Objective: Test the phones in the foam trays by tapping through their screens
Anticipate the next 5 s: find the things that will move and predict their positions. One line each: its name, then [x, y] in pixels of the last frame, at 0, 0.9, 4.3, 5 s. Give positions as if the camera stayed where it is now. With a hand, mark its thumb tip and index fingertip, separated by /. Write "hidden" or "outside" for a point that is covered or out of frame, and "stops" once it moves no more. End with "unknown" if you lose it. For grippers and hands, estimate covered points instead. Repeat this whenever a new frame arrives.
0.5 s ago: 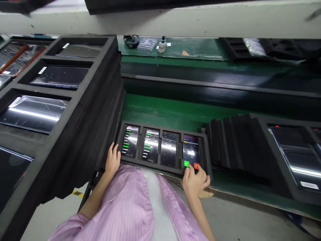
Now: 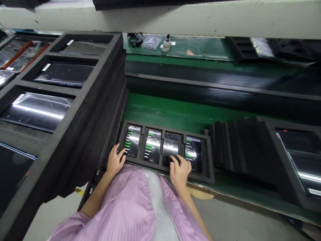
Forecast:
black foam tray holding four phones: [162, 149] [162, 149] [175, 149] [292, 210]
left hand: [123, 155]/[125, 149] [124, 153]/[121, 144] [117, 143]/[119, 133] [190, 128]/[186, 96]
right hand: [172, 163]/[171, 157] [183, 170]/[178, 164] outside outside

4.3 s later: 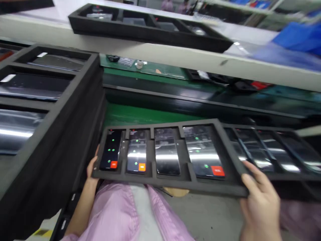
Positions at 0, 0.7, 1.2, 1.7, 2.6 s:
black foam tray holding four phones: [152, 154] [225, 185] [179, 165] [152, 161] [145, 159]
left hand: [97, 156]/[98, 145] [156, 134]/[154, 109] unknown
right hand: [239, 174]/[242, 164] outside outside/[273, 232] [225, 190]/[228, 185] [186, 173]/[186, 170]

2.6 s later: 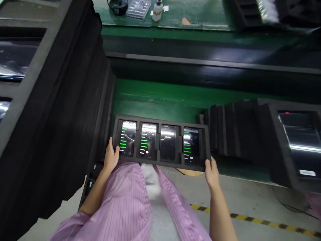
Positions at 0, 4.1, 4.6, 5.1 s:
black foam tray holding four phones: [159, 143] outside outside outside

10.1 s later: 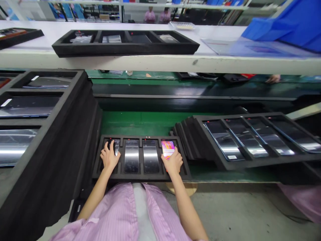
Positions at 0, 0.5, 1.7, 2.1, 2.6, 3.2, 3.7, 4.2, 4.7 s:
right hand: [164, 155]/[176, 149] [164, 154]/[176, 148] [145, 155]/[152, 148] [145, 156]/[152, 147] [145, 157]/[156, 147] [157, 163]/[151, 156] [151, 167]/[154, 156] [165, 168]/[160, 162] [163, 172]/[156, 170]

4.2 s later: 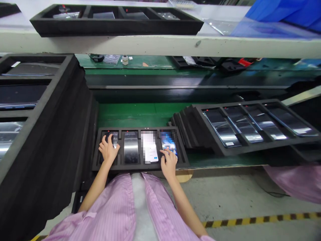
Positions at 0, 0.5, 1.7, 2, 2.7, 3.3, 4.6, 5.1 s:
right hand: [164, 157]/[159, 152] [162, 161]/[155, 159] [160, 160]/[152, 158] [158, 162]/[149, 160] [162, 162]/[155, 160] [164, 163]/[157, 157] [178, 161]/[173, 163] [168, 158]/[162, 154]

